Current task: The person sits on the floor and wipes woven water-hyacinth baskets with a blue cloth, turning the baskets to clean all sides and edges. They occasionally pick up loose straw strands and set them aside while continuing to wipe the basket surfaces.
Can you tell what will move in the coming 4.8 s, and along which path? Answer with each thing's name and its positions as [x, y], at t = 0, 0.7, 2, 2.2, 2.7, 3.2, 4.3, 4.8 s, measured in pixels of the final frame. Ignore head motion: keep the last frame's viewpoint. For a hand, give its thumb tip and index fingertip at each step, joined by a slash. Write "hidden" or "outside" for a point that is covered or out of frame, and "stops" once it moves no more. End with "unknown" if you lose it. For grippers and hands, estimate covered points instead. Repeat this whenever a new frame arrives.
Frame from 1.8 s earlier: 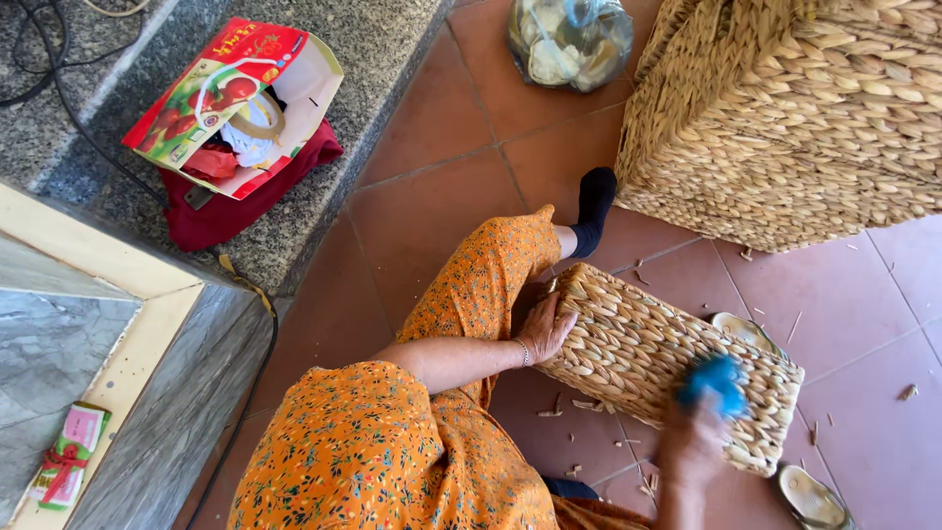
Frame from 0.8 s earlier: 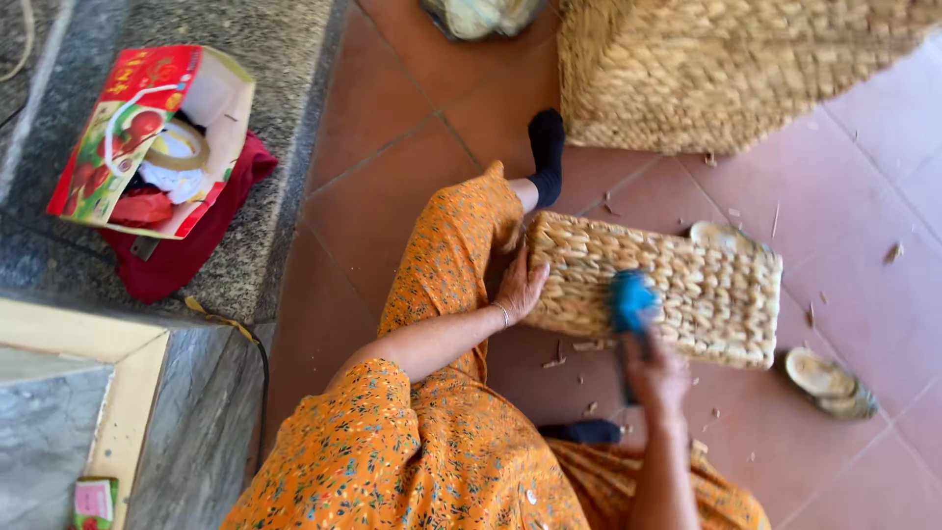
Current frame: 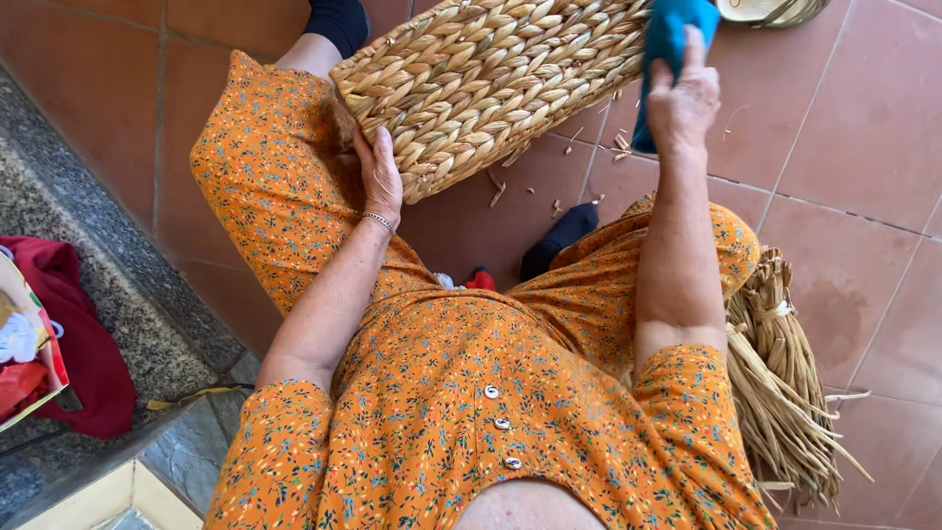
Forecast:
small rectangular woven basket: [493, 81] [503, 50] [494, 73] [501, 72] [488, 82] [507, 50] [502, 66] [483, 61]
blue cloth: [676, 44] [634, 9] [625, 25] [603, 32] [641, 20] [423, 49] [476, 98] [653, 12]
left hand: [378, 127]/[357, 115] [370, 115]/[367, 102] [365, 125]/[358, 115] [365, 124]/[360, 114] [357, 124]/[361, 112] [366, 122]/[369, 109] [353, 125]/[355, 116] [350, 124]/[340, 109]
right hand: [657, 55]/[696, 7] [638, 15]/[665, 10] [588, 79]/[652, 22] [574, 86]/[626, 23] [635, 48]/outside [476, 89]/[456, 36] [503, 158]/[493, 104] [627, 64]/[683, 8]

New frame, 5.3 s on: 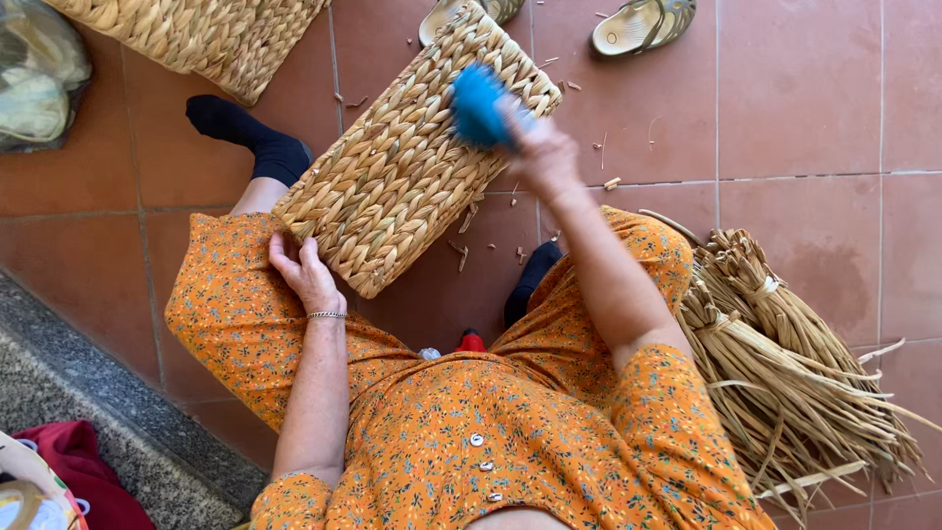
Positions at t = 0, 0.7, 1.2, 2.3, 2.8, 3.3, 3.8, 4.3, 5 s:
small rectangular woven basket: [417, 150] [410, 155] [433, 172] [426, 147] [424, 150] [412, 130] [396, 119] [401, 129] [459, 115]
blue cloth: [483, 107] [539, 76] [596, 54] [521, 20] outside [443, 143] [373, 254] [373, 241] [673, 69]
left hand: [307, 239]/[280, 230] [394, 86]/[370, 65] [445, 68]/[432, 101] [319, 177]/[324, 210] [321, 162]/[336, 185] [286, 152]/[312, 164] [264, 148]/[287, 172] [306, 151]/[326, 162] [331, 142]/[365, 143]
right hand: [506, 147]/[501, 99] [544, 117]/[569, 67] [589, 79]/[614, 45] [520, 83]/[541, 13] [495, 50]/outside [495, 183]/[473, 142] [451, 265]/[398, 245] [446, 257]/[395, 230] [668, 93]/[675, 76]

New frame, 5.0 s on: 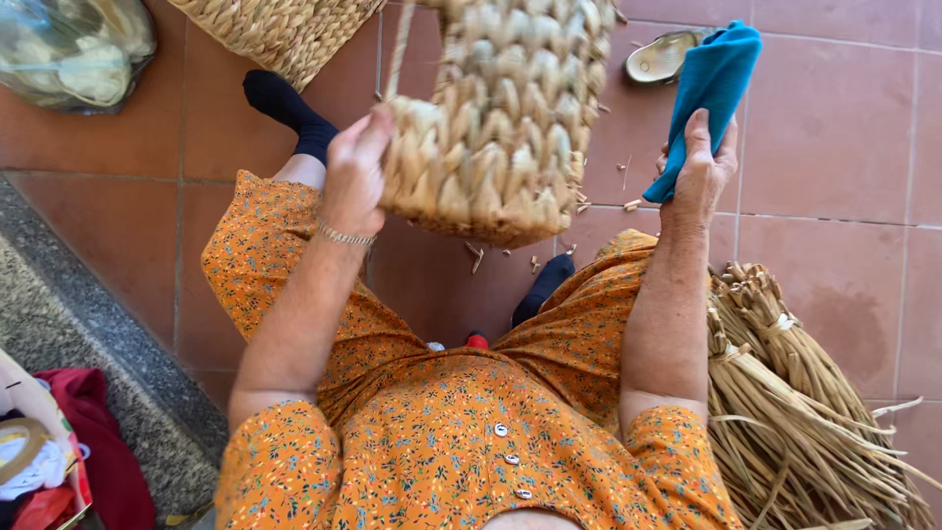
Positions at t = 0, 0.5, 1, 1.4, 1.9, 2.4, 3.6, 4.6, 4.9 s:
small rectangular woven basket: [497, 110] [423, 153] [416, 171] [419, 185] [425, 182] [417, 183] [414, 170] [418, 164] [416, 173]
blue cloth: [709, 91] [453, 103] [501, 125] [449, 124] [295, 140] [473, 147] [558, 164] [346, 229] [549, 156]
left hand: [374, 122]/[405, 128] [321, 233]/[328, 206] [296, 226]/[301, 222] [294, 230]/[307, 229] [293, 228]/[307, 226] [294, 225]/[308, 224] [297, 216]/[309, 216] [309, 213]/[310, 209] [298, 215]/[311, 213]
right hand: [702, 113]/[711, 99] [470, 168]/[485, 124] [490, 160]/[509, 131] [468, 166]/[470, 128] [349, 186]/[336, 145] [470, 191]/[480, 154] [546, 186]/[566, 161] [391, 280]/[377, 237] [542, 183]/[564, 154]

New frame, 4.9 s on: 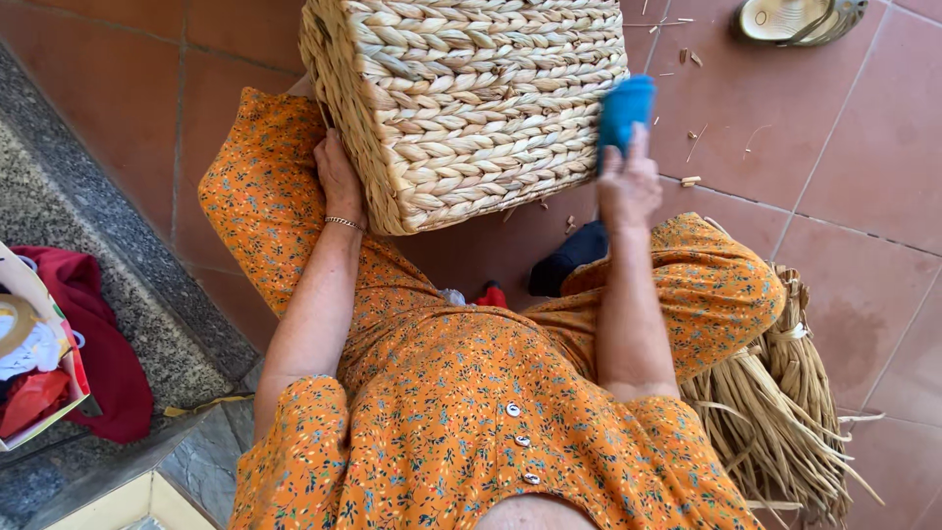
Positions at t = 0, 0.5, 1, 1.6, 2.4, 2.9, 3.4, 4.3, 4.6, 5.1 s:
small rectangular woven basket: [468, 100] [472, 104] [485, 86] [478, 71] [474, 71] [494, 80] [541, 102] [539, 115] stops
blue cloth: [626, 115] [418, 133] [556, 91] [646, 119] [660, 99] [684, 84] [773, 98] [564, 80] [523, 113] [423, 214]
left hand: [326, 127]/[339, 124] [325, 133]/[337, 130] [343, 115]/[364, 113] [340, 87]/[358, 95] [331, 84]/[342, 81] [315, 53]/[324, 41] [362, 83]/[375, 83] [364, 104]/[382, 106] [369, 107]/[384, 109] [366, 110]/[377, 125]
right hand: [609, 146]/[644, 117] [463, 193]/[459, 152] [553, 149]/[573, 105] [631, 134]/[659, 112] [654, 95]/[683, 76] [691, 75]/[702, 57] [756, 103]/[800, 90] [569, 145]/[563, 107] [558, 162]/[546, 130] [466, 252]/[434, 229]

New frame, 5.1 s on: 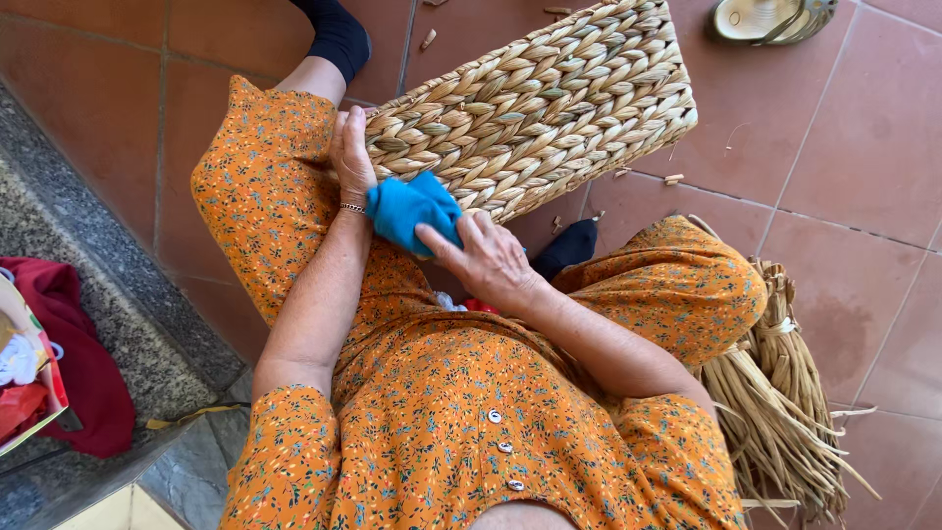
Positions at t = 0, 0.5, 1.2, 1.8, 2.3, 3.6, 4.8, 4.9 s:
small rectangular woven basket: [527, 118] [505, 135] [511, 151] [520, 157] [520, 145] [526, 143] [529, 142] [521, 140]
blue cloth: [414, 212] [668, 72] [680, 81] [596, 96] [418, 230] [638, 83] [433, 227] [479, 167]
left hand: [354, 112]/[366, 126] [389, 94]/[389, 95] [461, 127]/[463, 160] [452, 102]/[468, 141] [451, 97]/[466, 135] [514, 83]/[519, 64] [502, 65]/[496, 44] [452, 73]/[448, 58]
right hand: [457, 250]/[425, 227] [655, 123]/[684, 79] [666, 121]/[698, 83] [612, 147]/[601, 118] [475, 252]/[438, 237] [623, 132]/[651, 93] [483, 245]/[449, 230] [520, 195]/[500, 178]

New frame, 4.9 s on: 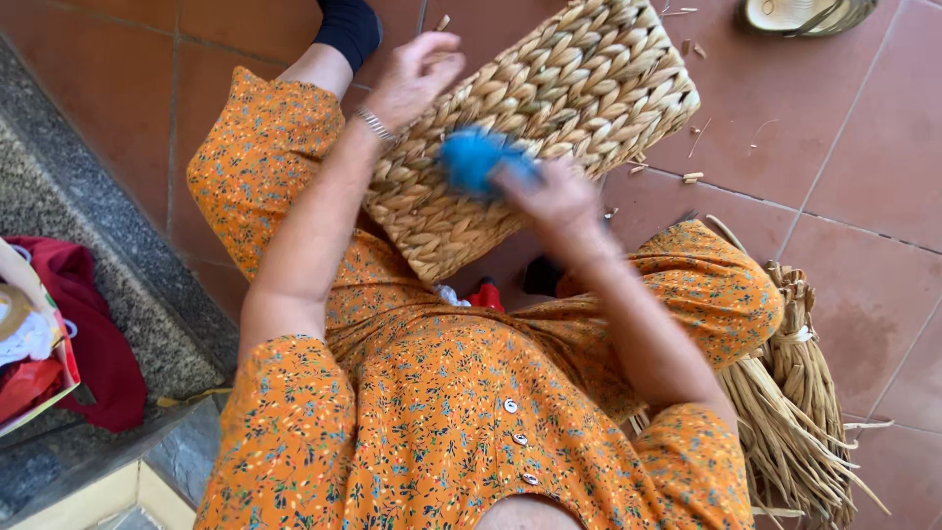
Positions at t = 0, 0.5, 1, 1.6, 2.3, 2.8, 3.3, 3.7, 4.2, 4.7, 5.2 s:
small rectangular woven basket: [527, 135] [536, 126] [524, 131] [506, 137] [516, 141] [518, 145] [530, 149] [536, 156] [665, 103] [606, 109] [581, 112]
blue cloth: [483, 162] [399, 211] [589, 78] [648, 48] [685, 53] [564, 81] [473, 208] [770, 94] [893, 109] [596, 173] outside
left hand: [458, 62]/[456, 46] [387, 129]/[381, 151] [445, 136]/[446, 99] [422, 116]/[418, 109] [400, 130]/[392, 152] [391, 130]/[391, 126] [529, 14]/[520, 36] [589, 15]/[556, 57] [565, 70]/[546, 101] [432, 97]/[463, 111] [437, 86]/[437, 117]
right hand: [525, 192]/[503, 174] [449, 240]/[415, 225] [584, 136]/[594, 93] [631, 101]/[652, 59] [665, 107]/[694, 64] [589, 128]/[575, 102] [520, 241]/[490, 223] [756, 124]/[796, 96] [847, 173]/[909, 130] [587, 239]/[599, 200] [727, 61]/[761, 13]

